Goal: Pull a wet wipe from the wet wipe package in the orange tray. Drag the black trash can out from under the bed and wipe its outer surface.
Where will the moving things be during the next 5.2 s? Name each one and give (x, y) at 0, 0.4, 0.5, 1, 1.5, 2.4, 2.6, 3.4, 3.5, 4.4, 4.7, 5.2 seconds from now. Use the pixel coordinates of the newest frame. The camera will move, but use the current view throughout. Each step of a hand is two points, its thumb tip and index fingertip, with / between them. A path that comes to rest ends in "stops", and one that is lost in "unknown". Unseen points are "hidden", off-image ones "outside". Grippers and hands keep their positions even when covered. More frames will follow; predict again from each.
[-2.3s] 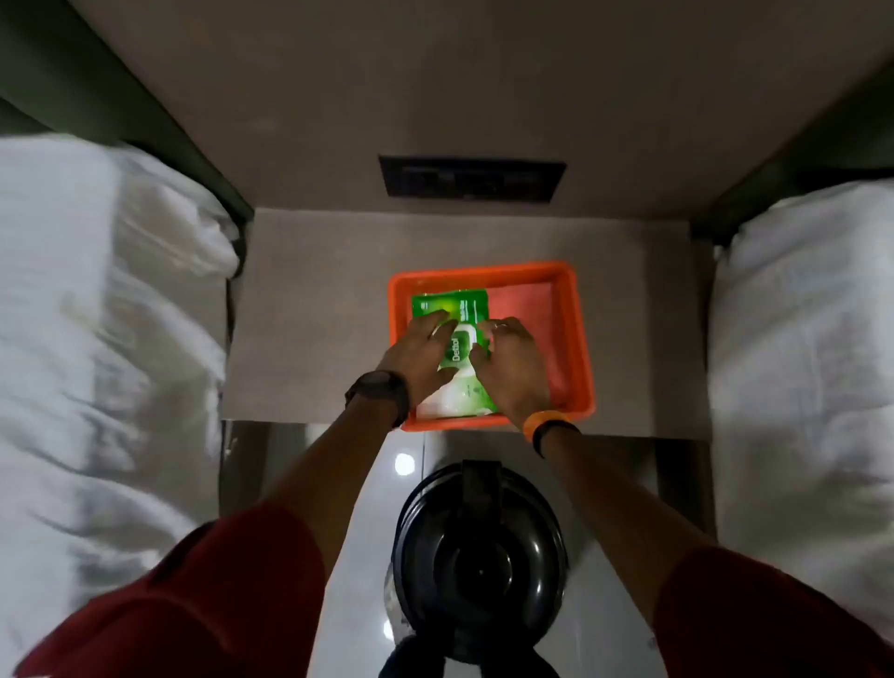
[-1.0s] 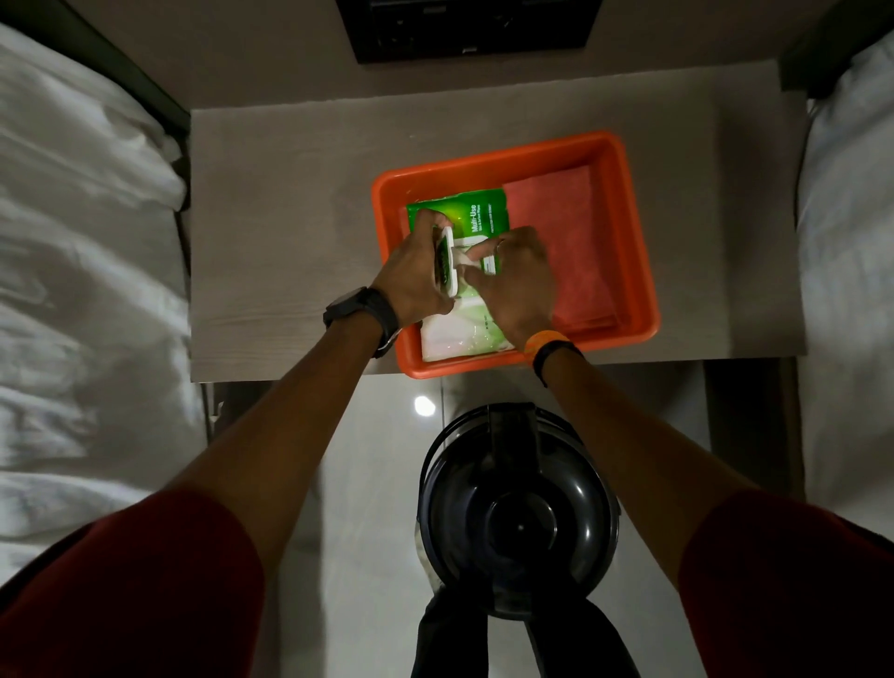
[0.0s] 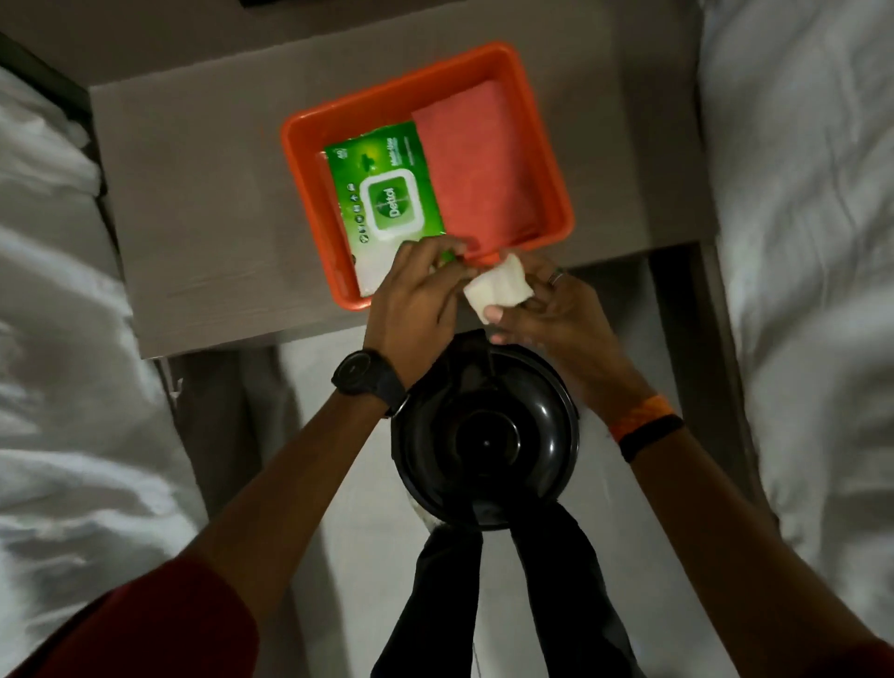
black pedal trash can: (485, 433) (485, 433) (488, 439) (497, 435) (510, 428) (517, 428) (513, 426) (515, 420) (512, 419) (512, 408) (517, 411) (534, 405)
white wet wipe: (497, 288) (596, 405) (612, 411) (602, 406) (550, 393) (568, 406) (600, 390) (570, 378) (592, 376) (585, 383) (598, 393) (616, 408)
left hand: (444, 294)/(473, 279) (544, 387)/(547, 355) (557, 408)/(557, 368) (520, 456)/(523, 437) (497, 445)/(496, 427) (500, 444)/(498, 429) (511, 420)/(506, 408) (517, 399)/(514, 389) (512, 397)/(515, 389) (529, 373)/(508, 349) (548, 423)/(545, 366) (590, 451)/(568, 367)
right hand: (497, 314)/(506, 269) (609, 399)/(599, 397) (620, 406)/(616, 403) (610, 423)/(615, 397) (551, 435)/(551, 399) (567, 444)/(575, 410) (570, 425)/(583, 392) (577, 406)/(586, 379) (586, 396)/(594, 375) (574, 409)/(587, 383) (591, 399)/(599, 383) (595, 422)/(612, 408)

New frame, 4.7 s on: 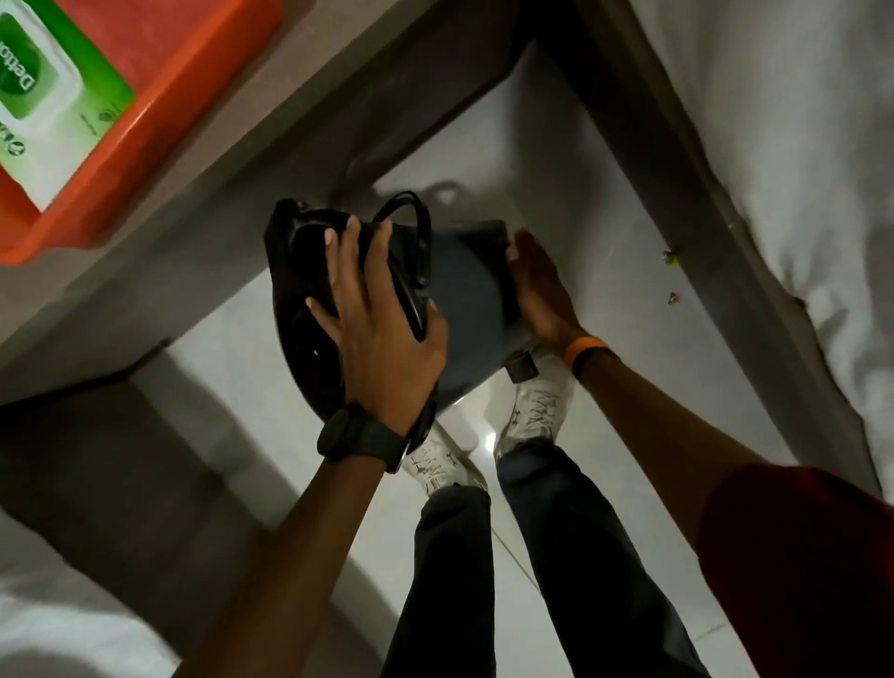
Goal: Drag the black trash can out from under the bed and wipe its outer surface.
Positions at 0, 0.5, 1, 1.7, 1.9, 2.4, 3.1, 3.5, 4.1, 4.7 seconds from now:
black pedal trash can: (405, 310) (419, 294) (424, 284) (403, 303) (405, 289) (401, 289) (452, 313) (463, 299) (475, 292) (471, 273)
white wet wipe: (515, 243) (547, 253) (543, 257) (467, 245) (456, 282) (409, 313) (457, 338) (581, 265) (544, 271) (559, 258)
left hand: (431, 308)/(385, 227) (496, 321)/(418, 215) (486, 293)/(389, 203) (433, 263)/(334, 199) (402, 239)/(329, 201) (402, 323)/(318, 226) (408, 254)/(375, 249) (478, 316)/(424, 221) (496, 320)/(441, 207) (500, 257)/(442, 180)
right hand: (508, 255)/(521, 231) (524, 281)/(548, 256) (528, 291)/(546, 259) (458, 294)/(457, 245) (475, 323)/(482, 270) (414, 379)/(409, 310) (461, 382)/(460, 318) (567, 280)/(587, 254) (551, 299)/(558, 258) (532, 297)/(548, 249)

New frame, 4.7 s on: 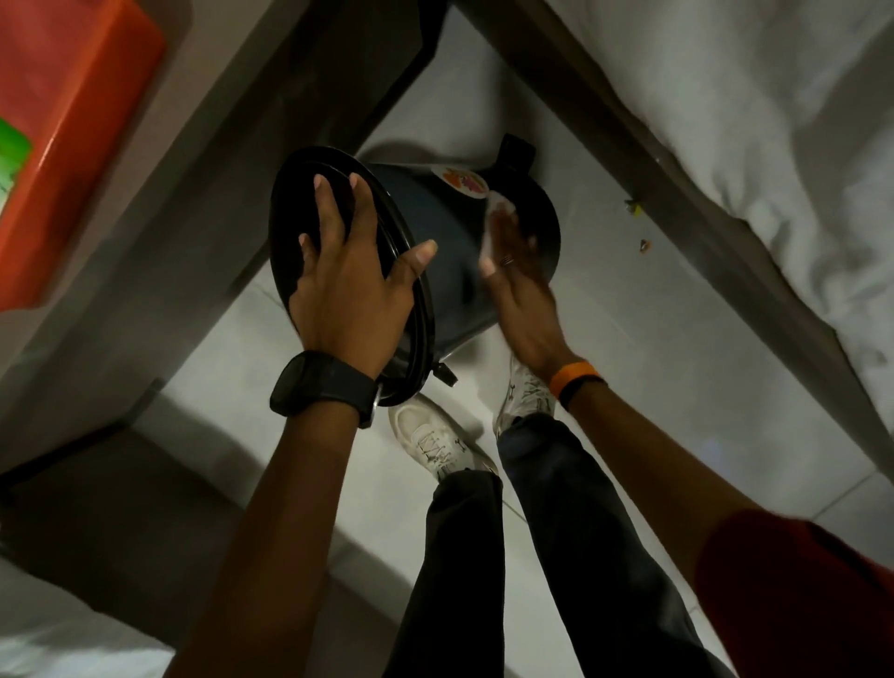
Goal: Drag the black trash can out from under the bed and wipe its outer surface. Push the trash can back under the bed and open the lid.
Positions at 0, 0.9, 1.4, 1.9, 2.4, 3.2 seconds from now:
black pedal trash can: (409, 259) (415, 237) (402, 255) (379, 293) (352, 322) (353, 306)
white wet wipe: (496, 226) (534, 256) (510, 318) hidden hidden (505, 387)
left hand: (427, 237)/(356, 172) (414, 209)/(348, 118) (426, 335)/(408, 231) (368, 390)/(457, 357) (347, 418)/(406, 390) (425, 547)/(414, 488)
right hand: (475, 271)/(485, 220) (494, 277)/(533, 243) (514, 295)/(503, 298) (491, 362)/(489, 349) (488, 334)/(490, 323) (510, 382)/(496, 370)

